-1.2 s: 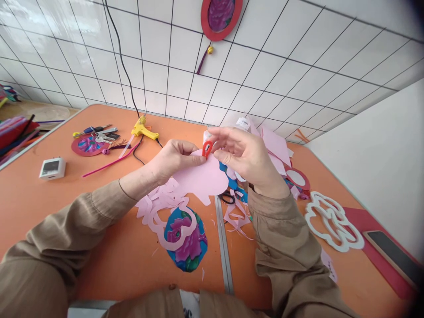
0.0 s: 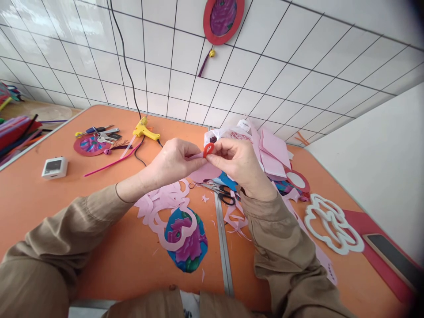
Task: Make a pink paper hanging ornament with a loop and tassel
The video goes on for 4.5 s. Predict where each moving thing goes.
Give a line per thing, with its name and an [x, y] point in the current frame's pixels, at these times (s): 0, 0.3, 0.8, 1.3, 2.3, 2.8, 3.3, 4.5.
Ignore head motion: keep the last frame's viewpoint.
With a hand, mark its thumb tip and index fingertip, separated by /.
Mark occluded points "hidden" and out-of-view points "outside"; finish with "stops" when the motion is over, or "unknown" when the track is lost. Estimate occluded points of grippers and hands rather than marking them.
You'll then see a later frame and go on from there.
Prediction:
pink cloud-shaped paper cutout: [204, 172] [201, 174] [201, 174] [200, 176] [198, 177] [198, 180] [202, 178] [202, 176]
left hand: [204, 158]/[183, 162] [210, 153]/[181, 160] [207, 155]/[186, 162] [206, 160]/[189, 166] [212, 158]/[193, 163] [207, 160]/[197, 167] [218, 162]/[203, 165] [221, 155]/[202, 159]
right hand: [201, 157]/[206, 158] [200, 156]/[205, 158] [201, 156]/[206, 158] [202, 158]/[206, 161] [199, 155]/[206, 159] [205, 149]/[201, 148] [208, 147]/[204, 147] [202, 153]/[206, 157]

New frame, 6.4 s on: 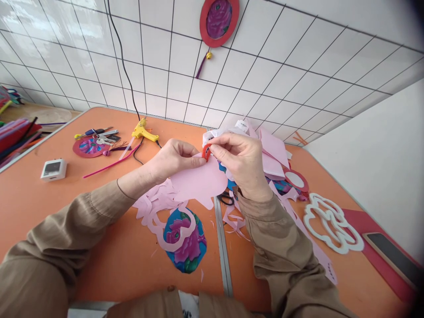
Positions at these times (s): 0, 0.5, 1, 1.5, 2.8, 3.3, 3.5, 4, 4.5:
pink cloud-shaped paper cutout: [199, 180] [199, 182] [199, 180] [197, 176] [200, 177] [197, 221] [197, 223] [192, 187] [190, 156]
red pipe cleaner loop: [207, 152] [206, 152] [204, 150] [203, 150] [203, 149] [219, 189] [220, 191] [191, 138] [183, 125]
yellow hot glue gun: [142, 131] [142, 131] [142, 131] [142, 131] [142, 131] [142, 131] [152, 122] [184, 96] [269, 121]
left hand: [213, 163]/[201, 167] [214, 161]/[200, 166] [213, 164]/[196, 169] [207, 161]/[191, 165] [211, 166]/[190, 168] [225, 208]/[196, 207] [217, 205]/[195, 210] [213, 162]/[191, 162] [189, 138]/[186, 141]
right hand: [209, 146]/[205, 148] [203, 156]/[196, 137] [201, 154]/[196, 132] [204, 152]/[195, 137] [206, 143]/[199, 140] [145, 139]/[143, 133] unknown

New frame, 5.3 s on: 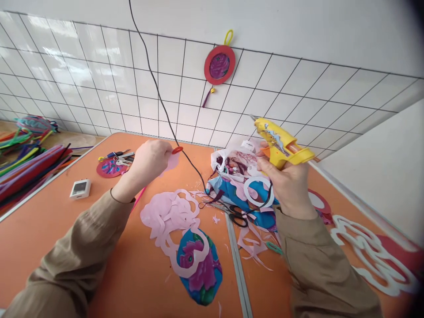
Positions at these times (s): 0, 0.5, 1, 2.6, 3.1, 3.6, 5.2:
pink cloud-shaped paper cutout: [171, 161] [196, 175] [198, 180] [201, 181] stops
red pipe cleaner loop: [177, 150] [194, 149] [200, 151] stops
yellow hot glue gun: [280, 144] [260, 174] hidden [249, 181] [249, 181] [249, 182] hidden
left hand: [170, 153]/[169, 162] [199, 161]/[193, 163] [204, 160]/[202, 166] [206, 163]/[195, 170] stops
right hand: [255, 156]/[259, 152] [244, 186]/[237, 184] unknown

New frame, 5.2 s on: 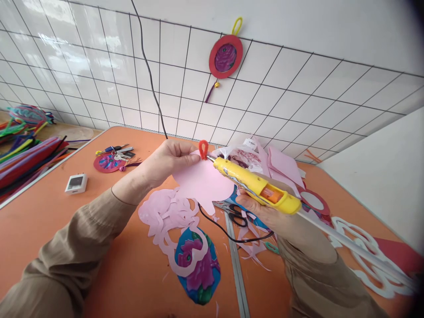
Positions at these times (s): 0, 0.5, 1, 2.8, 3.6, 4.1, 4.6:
pink cloud-shaped paper cutout: [203, 181] [202, 180] [202, 179] [162, 129] [186, 161] [205, 189] [208, 195]
red pipe cleaner loop: [203, 149] [203, 150] [204, 150] [140, 86] [185, 129] [213, 164] [218, 172]
yellow hot glue gun: hidden hidden hidden [214, 116] [181, 139] [160, 153] [160, 153]
left hand: [211, 159]/[198, 166] [210, 158]/[203, 164] [210, 158]/[202, 164] [142, 105]/[146, 106] [182, 137]/[183, 148] [212, 170]/[201, 178] [210, 174]/[198, 184]

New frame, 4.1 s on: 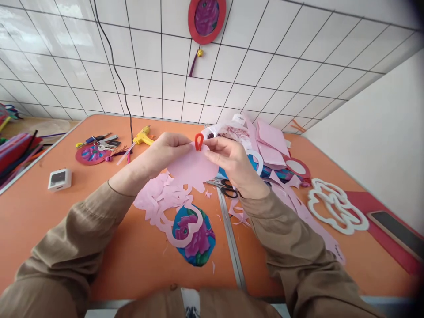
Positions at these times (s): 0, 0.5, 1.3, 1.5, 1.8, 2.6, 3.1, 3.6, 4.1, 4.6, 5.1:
pink cloud-shaped paper cutout: [193, 168] [197, 174] [197, 175] [197, 176] [198, 174] [199, 177] [197, 171] [200, 177] [201, 176] [203, 187] [204, 187]
red pipe cleaner loop: [199, 142] [205, 149] [203, 148] [204, 149] [204, 149] [204, 149] [198, 143] [196, 151] [196, 148] [205, 160] [207, 159]
left hand: [199, 148]/[188, 157] [198, 153]/[187, 164] [211, 157]/[185, 162] [210, 156]/[189, 162] [203, 156]/[186, 165] [209, 157]/[182, 163] [206, 150]/[193, 156] [207, 153]/[197, 159] [207, 155]/[197, 158] [206, 167]/[197, 172] [208, 165]/[200, 169]
right hand: [199, 154]/[200, 148] [192, 155]/[203, 156] [199, 155]/[203, 158] [197, 158]/[203, 160] [198, 157]/[204, 160] [202, 156]/[208, 163] [203, 154]/[210, 159] [202, 160]/[208, 163] [201, 158]/[210, 162] [203, 155]/[202, 157] [203, 152]/[205, 155]

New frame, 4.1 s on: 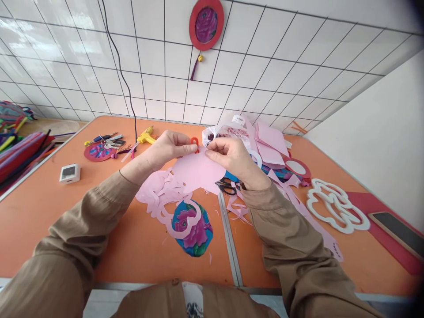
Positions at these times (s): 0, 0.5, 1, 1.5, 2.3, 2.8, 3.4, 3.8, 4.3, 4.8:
pink cloud-shaped paper cutout: [199, 170] [201, 181] [201, 181] [215, 187] [207, 167] [211, 162] [215, 159] [210, 167] [187, 160] [175, 169]
red pipe cleaner loop: [195, 145] [203, 155] [204, 155] [220, 154] [213, 142] [216, 136] [221, 134] [215, 141] [186, 132] [164, 147]
left hand: [204, 151]/[195, 154] [204, 162]/[195, 167] [205, 160]/[198, 164] [204, 141]/[207, 156] [205, 159]/[199, 164] [205, 165]/[199, 165] [208, 155]/[195, 161] [199, 133]/[197, 161] [185, 155]/[178, 161] [171, 166]/[166, 170]
right hand: [199, 154]/[208, 158] [201, 151]/[200, 152] [201, 148]/[203, 151] [219, 150]/[218, 151] [204, 146]/[209, 150] [210, 143]/[213, 145] [214, 135]/[222, 143] [208, 142]/[218, 150] [198, 162]/[204, 168] [184, 201]/[184, 196]

